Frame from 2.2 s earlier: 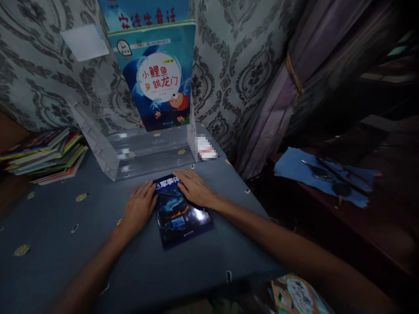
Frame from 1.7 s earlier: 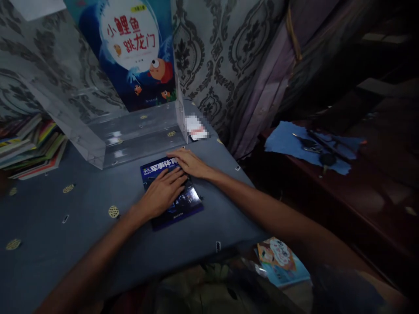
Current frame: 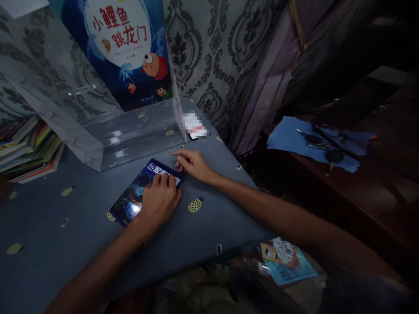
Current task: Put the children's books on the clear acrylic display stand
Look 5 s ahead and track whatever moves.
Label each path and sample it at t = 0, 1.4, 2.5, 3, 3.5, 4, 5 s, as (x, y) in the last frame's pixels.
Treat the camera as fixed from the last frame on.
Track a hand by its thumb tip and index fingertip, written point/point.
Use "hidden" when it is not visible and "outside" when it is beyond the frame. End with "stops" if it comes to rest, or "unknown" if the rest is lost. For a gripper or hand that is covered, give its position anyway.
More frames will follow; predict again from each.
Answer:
dark blue book with white title (军事体育): (145, 195) (144, 195) (149, 189) stops
left hand: (178, 186)/(171, 182) (177, 186)/(174, 181) (162, 190)/(157, 177) (166, 214)/(170, 195) (166, 209)/(171, 197) (166, 210)/(168, 200) (147, 180)/(149, 170)
right hand: (177, 158)/(169, 156) (177, 182)/(172, 178) (165, 159)/(159, 161) (164, 165)/(156, 163) (165, 172)/(155, 168) (165, 197)/(159, 182) (153, 191)/(149, 168)

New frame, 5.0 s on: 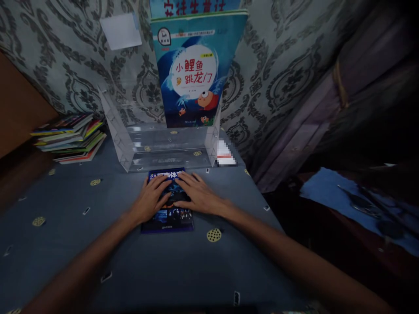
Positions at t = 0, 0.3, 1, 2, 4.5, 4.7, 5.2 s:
left hand: (169, 192)/(172, 183) (169, 190)/(173, 181) (170, 187)/(165, 173) (164, 185)/(162, 174) (184, 238)/(198, 248) (166, 208)/(166, 196) (161, 208)/(159, 193)
right hand: (173, 206)/(173, 181) (172, 199)/(173, 177) (172, 199)/(174, 175) (184, 232)/(176, 185) (184, 228)/(177, 187) (183, 231)/(178, 187) (175, 226)/(174, 193)

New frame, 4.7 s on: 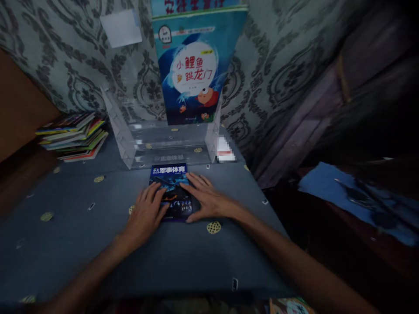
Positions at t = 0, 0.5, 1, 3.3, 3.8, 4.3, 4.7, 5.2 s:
dark blue book with white title (军事体育): (170, 191) (172, 193) (172, 194) (171, 149) (177, 156) (180, 157) (184, 138) (202, 97)
left hand: (168, 202)/(168, 191) (163, 203)/(161, 188) (164, 186)/(162, 175) unknown
right hand: (184, 224)/(179, 183) (176, 219)/(175, 188) (170, 185)/(176, 168) (189, 145)/(187, 145) (192, 161)/(189, 159) (195, 155)/(197, 157) (206, 132)/(200, 132) (231, 97)/(220, 86)

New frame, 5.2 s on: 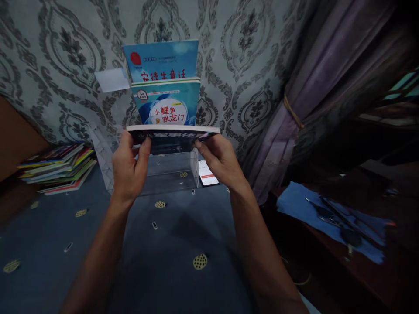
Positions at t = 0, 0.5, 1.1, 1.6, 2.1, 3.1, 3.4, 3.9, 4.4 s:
left hand: (149, 139)/(147, 133) (158, 140)/(156, 140) (157, 146)/(156, 149) (155, 146)/(156, 154) unknown
right hand: (194, 142)/(188, 131) (193, 143)/(188, 131) (200, 143)/(193, 137) (197, 147)/(192, 137) (193, 147)/(190, 136) (195, 148)/(192, 142) (194, 147)/(192, 142) (196, 148)/(191, 142) (201, 143)/(197, 138)

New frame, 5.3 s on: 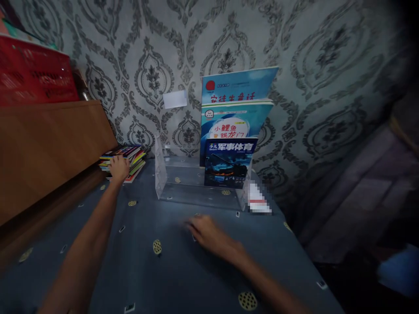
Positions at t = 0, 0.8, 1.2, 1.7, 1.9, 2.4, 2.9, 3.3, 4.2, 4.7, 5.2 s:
black book with pink stripes: (120, 154) (119, 154) (120, 154) (116, 161) (116, 164) (114, 181) (121, 209) (123, 211) (171, 262) (211, 259) (219, 263)
left hand: (127, 159)/(124, 156) (128, 161)/(123, 158) (126, 163)/(128, 157) (121, 172)/(121, 161) (121, 176)/(121, 164) (115, 198)/(121, 183) (122, 214)/(126, 205) (124, 196)/(124, 193) (176, 229)/(180, 217) (198, 225)/(203, 214) (200, 223)/(205, 217)
right hand: (189, 225)/(183, 225) (188, 231)/(182, 229) (188, 231)/(182, 229) (188, 230)/(181, 229) (188, 230)/(182, 229) (188, 231)/(182, 229) (188, 231)/(181, 230) (187, 231)/(180, 230) (204, 227)/(196, 219) (222, 224)/(215, 216) (221, 227)/(214, 220)

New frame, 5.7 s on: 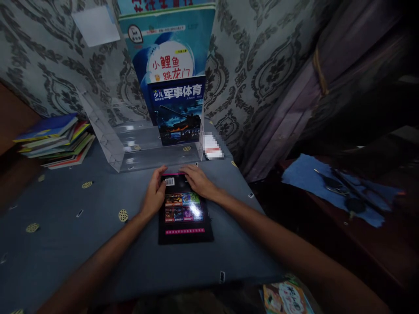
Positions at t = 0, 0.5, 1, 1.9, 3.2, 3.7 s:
left hand: (164, 181)/(167, 168) (164, 182)/(170, 173) (167, 185)/(173, 177) (171, 185)/(177, 179) (199, 233)/(213, 230) (183, 203)/(194, 202)
right hand: (185, 175)/(175, 173) (180, 180)/(169, 176) (178, 188)/(169, 181) (193, 182)/(184, 174) (195, 180)/(186, 174) (191, 183)/(183, 179)

